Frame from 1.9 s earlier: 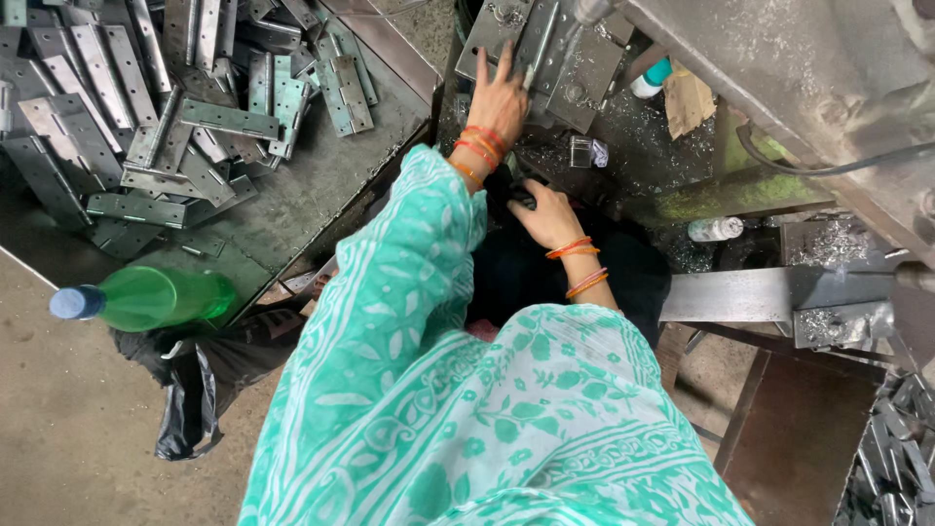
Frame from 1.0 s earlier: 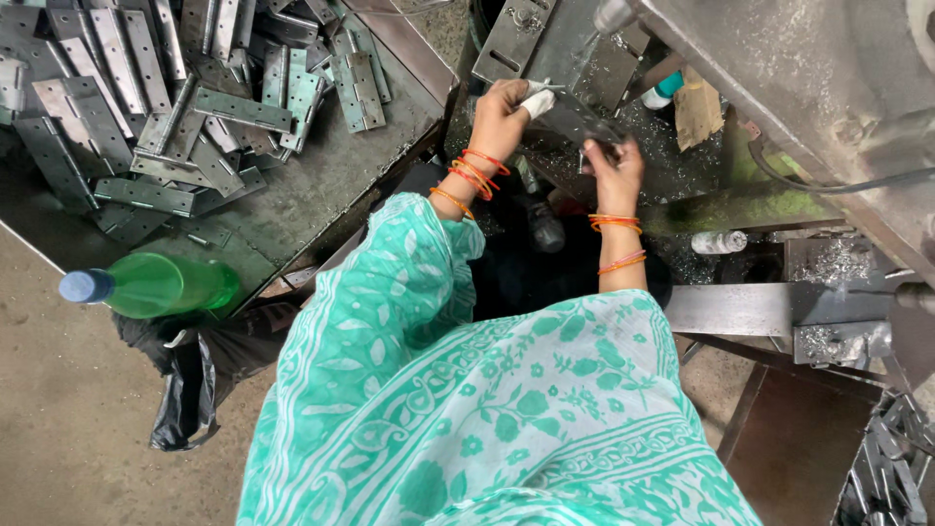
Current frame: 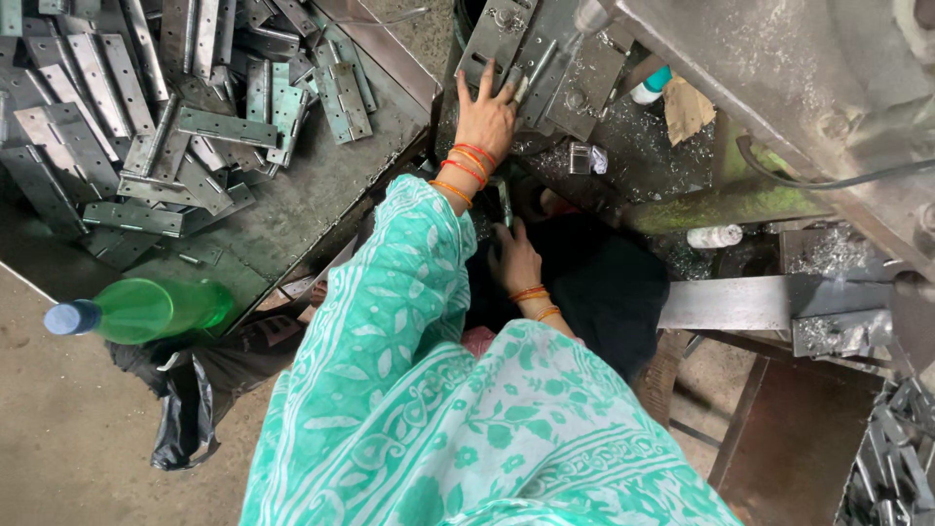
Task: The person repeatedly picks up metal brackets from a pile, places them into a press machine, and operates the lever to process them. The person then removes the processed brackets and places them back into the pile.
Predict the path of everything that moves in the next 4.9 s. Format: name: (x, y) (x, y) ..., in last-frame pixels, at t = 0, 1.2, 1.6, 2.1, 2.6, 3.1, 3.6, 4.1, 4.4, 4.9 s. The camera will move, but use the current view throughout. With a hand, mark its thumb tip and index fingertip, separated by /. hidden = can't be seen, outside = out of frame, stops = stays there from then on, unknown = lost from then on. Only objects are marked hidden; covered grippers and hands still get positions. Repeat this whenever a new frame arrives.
steel hinge bracket: (541, 70) (546, 57) (545, 56) (553, 51) (556, 38) (549, 44) (559, 27) stops
steel hinge bracket: (345, 102) (345, 102) (345, 102) (345, 102) (345, 102) (345, 102) (339, 98) (344, 119) (342, 167) (458, 96)
bent metal lever with black grip: (504, 202) (509, 199) (509, 194) (505, 207) (511, 187) (503, 199) (497, 172) (510, 171) stops
left hand: (517, 110)/(524, 78) (532, 93)/(521, 92) (529, 90)/(524, 83) (534, 88)/(532, 74) (541, 68)/(538, 46) (519, 89)/(513, 74) (360, 125)/(318, 107) (347, 135)/(304, 119) (330, 176)/(301, 157) (432, 124)/(424, 100)
right hand: (487, 251)/(492, 222) (495, 242)/(502, 216) (501, 242)/(506, 212) (485, 254)/(496, 224) (504, 233)/(513, 205) (494, 246)/(507, 216) (503, 221)/(507, 201) (507, 226)/(513, 205) stops

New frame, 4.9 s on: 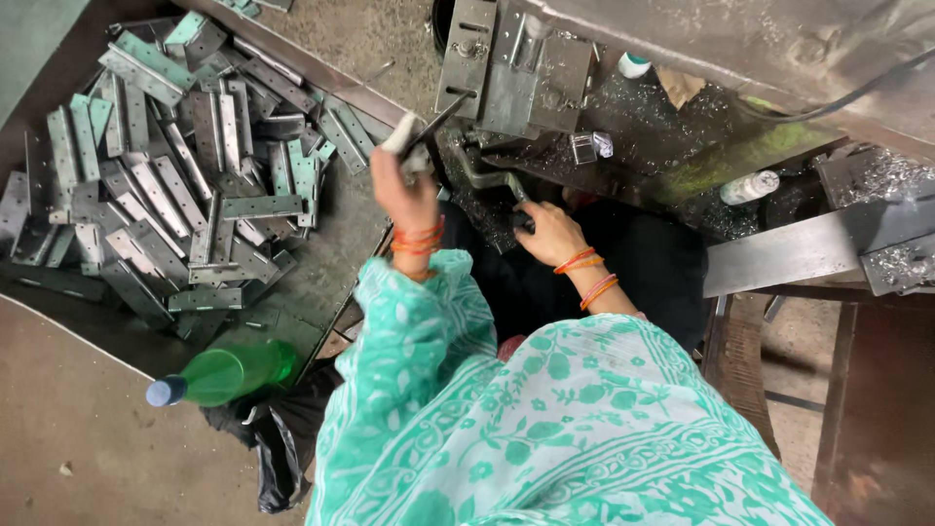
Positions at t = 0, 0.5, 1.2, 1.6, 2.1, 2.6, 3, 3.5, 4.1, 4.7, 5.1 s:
steel hinge bracket: (432, 129) (519, 94) (515, 66) (511, 79) (516, 68) (510, 70) (512, 65) (519, 52) (516, 47) (516, 44) (508, 77)
bent metal lever with black grip: (510, 180) (511, 196) (512, 194) (512, 202) (512, 201) (512, 196) (511, 205) (510, 208) (510, 188) (514, 214) (510, 189)
left hand: (416, 159)/(402, 141) (509, 152)/(514, 126) (505, 130)/(511, 115) (498, 132)/(495, 110) (504, 109)/(498, 93) (505, 113)/(499, 101) (500, 108)/(497, 90) (506, 86)/(508, 65) (511, 83)/(504, 67) (511, 73)/(506, 63) (506, 136)/(497, 122)
right hand: (517, 234)/(520, 212) (517, 234)/(522, 212) (514, 252)/(518, 218) (513, 253)/(515, 220) (509, 253)/(513, 226) (515, 246)/(516, 220) (512, 254)/(513, 223) (507, 251)/(511, 225) (521, 225)/(523, 200) (502, 260)/(509, 224) (514, 225)/(523, 201)

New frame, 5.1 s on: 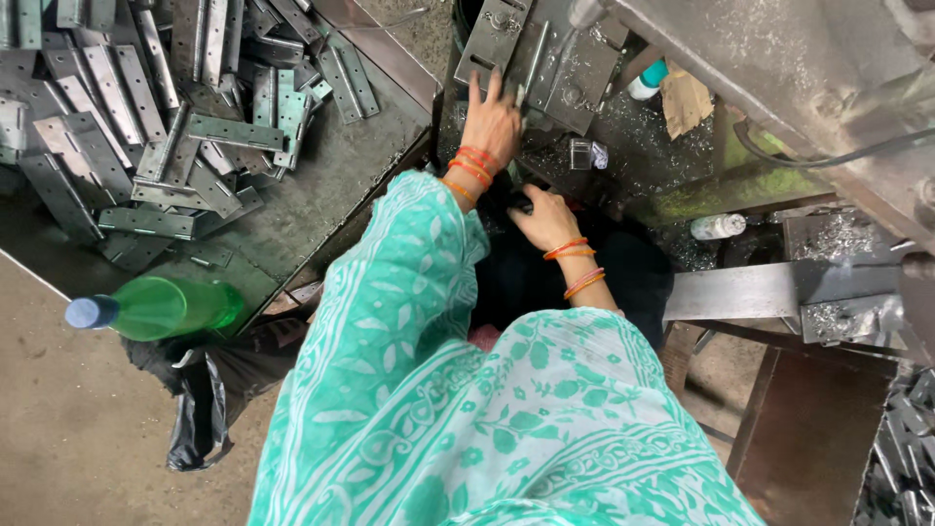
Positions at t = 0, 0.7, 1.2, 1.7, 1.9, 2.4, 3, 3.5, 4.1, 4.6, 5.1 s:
steel hinge bracket: (538, 60) (525, 103) (577, 103) (530, 84) (534, 73) (535, 68) (534, 71) (538, 58) (543, 44) (548, 46) (554, 28)
bent metal lever with black grip: (514, 174) (517, 176) (519, 177) (519, 177) (516, 168) (512, 189) (506, 198) (511, 176) (511, 180) (507, 200) (514, 176)
left hand: (521, 119)/(514, 102) (528, 123)/(530, 102) (544, 72)/(547, 64) (521, 137)/(510, 105) (524, 123)/(515, 101) (514, 109)/(517, 83) (510, 116)/(511, 101) (518, 96)/(516, 88) (524, 85)/(523, 73) (526, 82)/(528, 64) (531, 66)/(530, 57)
right hand: (511, 211)/(523, 189) (516, 195)/(531, 172) (591, 122)/(595, 119) (531, 146)/(536, 112) (515, 199)/(524, 167) (504, 243)/(513, 210) (496, 249)/(501, 218) (512, 220)/(524, 190) (505, 234)/(515, 202) (487, 251)/(499, 219) (511, 221)/(522, 194)

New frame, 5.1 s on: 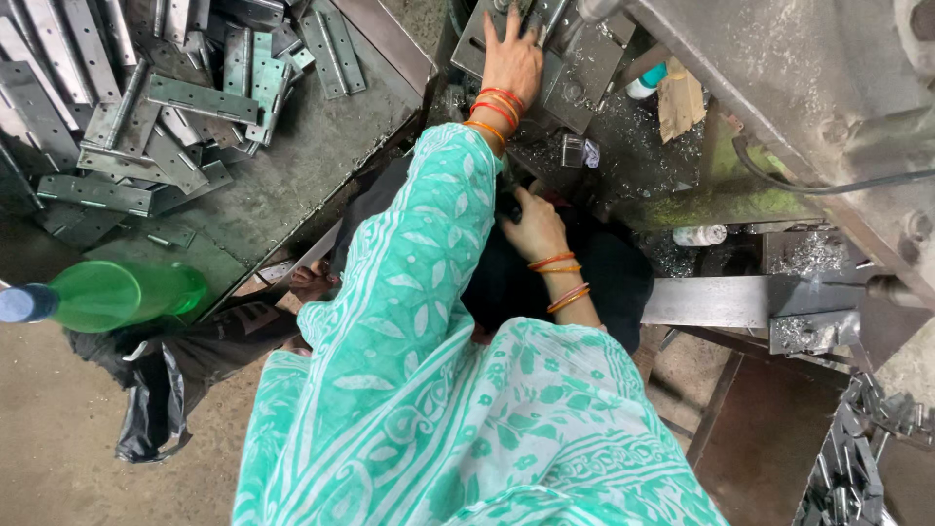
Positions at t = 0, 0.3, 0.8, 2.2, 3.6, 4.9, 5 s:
steel hinge bracket: (335, 54) (335, 54) (335, 54) (328, 126) (395, 90) (542, 55) (542, 53)
bent metal lever with black grip: (507, 172) (497, 199) (494, 160) (511, 163) (515, 170) (506, 157) (504, 159)
left hand: (533, 58)/(533, 47) (536, 51)/(532, 41) (400, 97)/(393, 66) (341, 148)/(287, 105) (380, 111)/(345, 56) (519, 112)/(523, 74) (521, 112)/(522, 75)
right hand: (501, 220)/(514, 192) (472, 245)/(488, 212) (500, 212)/(506, 188) (505, 217)/(512, 196) (508, 221)/(513, 199) (500, 217)/(513, 192) (498, 222)/(510, 197)

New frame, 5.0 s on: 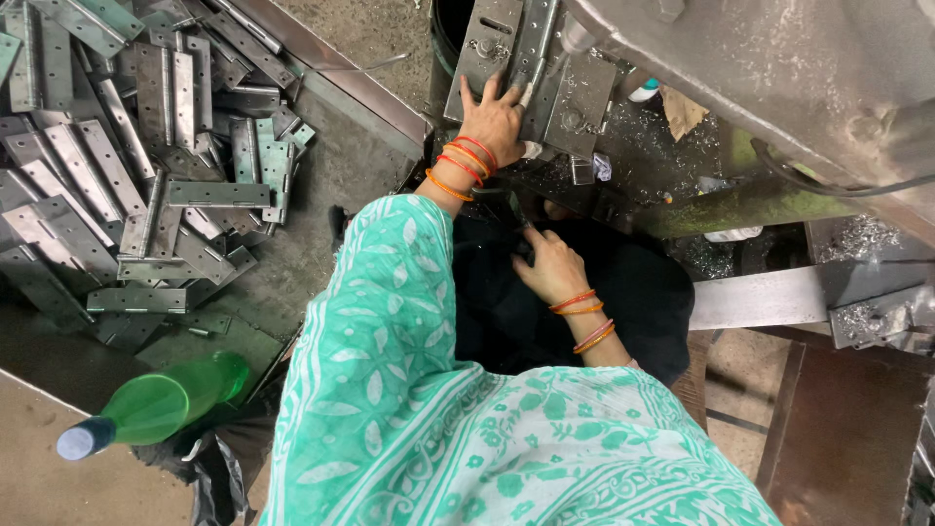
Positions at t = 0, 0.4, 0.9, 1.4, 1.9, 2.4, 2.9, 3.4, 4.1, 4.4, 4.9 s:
steel hinge bracket: (533, 88) (532, 91) (534, 69) (534, 73) (544, 52) (544, 47) (545, 40) (517, 77) (514, 91) (514, 95) (588, 109)
bent metal lever with black grip: (513, 200) (510, 220) (516, 210) (516, 218) (509, 229) (515, 207) (516, 241) (506, 231) (511, 229) (501, 208) (515, 213)
left hand: (521, 150)/(517, 113) (524, 146)/(511, 117) (522, 112)/(517, 89) (521, 111)/(520, 80) (531, 97)/(531, 71) (538, 102)/(523, 79) (538, 96)/(531, 80) (532, 141)/(524, 138) (521, 141)/(513, 135) (512, 114)/(511, 94) (542, 85)/(545, 72)
right hand: (517, 264)/(525, 236) (504, 281)/(507, 252) (514, 265)/(519, 238) (514, 275)/(517, 244) (502, 280)/(502, 254) (520, 254)/(529, 224) (504, 275)/(507, 251) (507, 245)/(513, 217) (511, 246)/(518, 222) (514, 235)/(519, 215) (602, 138)/(619, 125)

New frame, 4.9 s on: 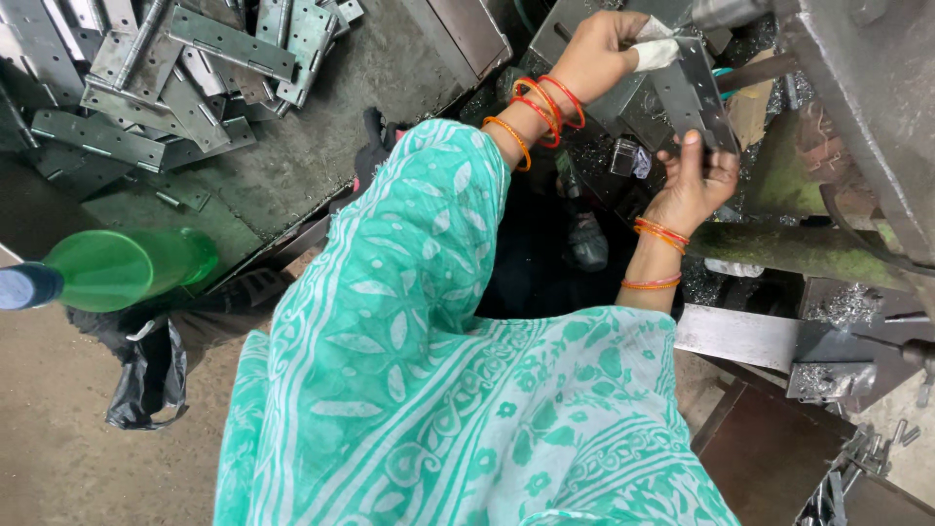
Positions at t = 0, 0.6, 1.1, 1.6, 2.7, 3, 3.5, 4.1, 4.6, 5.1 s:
steel hinge bracket: (694, 96) (621, 59) (626, 52) (636, 32) (648, 24) (653, 13) outside (660, 6) stops
steel hinge bracket: (232, 42) (232, 42) (232, 42) (232, 42) (232, 42) (232, 42) (232, 42) (261, 24) (265, 24) (552, 27)
bent metal lever with black grip: (570, 183) (570, 183) (546, 194) (552, 193) (557, 185) (549, 197) (557, 185) (546, 175) (547, 175) (563, 177)
left hand: (660, 51)/(666, 36) (584, 125)/(591, 84) (588, 103)/(598, 76) (615, 87)/(610, 57) (608, 83)/(610, 57) (631, 55)/(636, 15) (628, 25)/(626, 1) (272, 54)/(286, 46) (287, 67)/(300, 47) (543, 108)/(562, 90)
right hand: (694, 133)/(715, 125) (595, 165)/(610, 124) (520, 248)/(530, 219) (528, 243)/(541, 214) (543, 238)/(555, 210) (529, 242)/(546, 214) (547, 235)/(561, 205) (551, 227)/(561, 205) (552, 228)/(560, 207) (559, 228)/(567, 206)

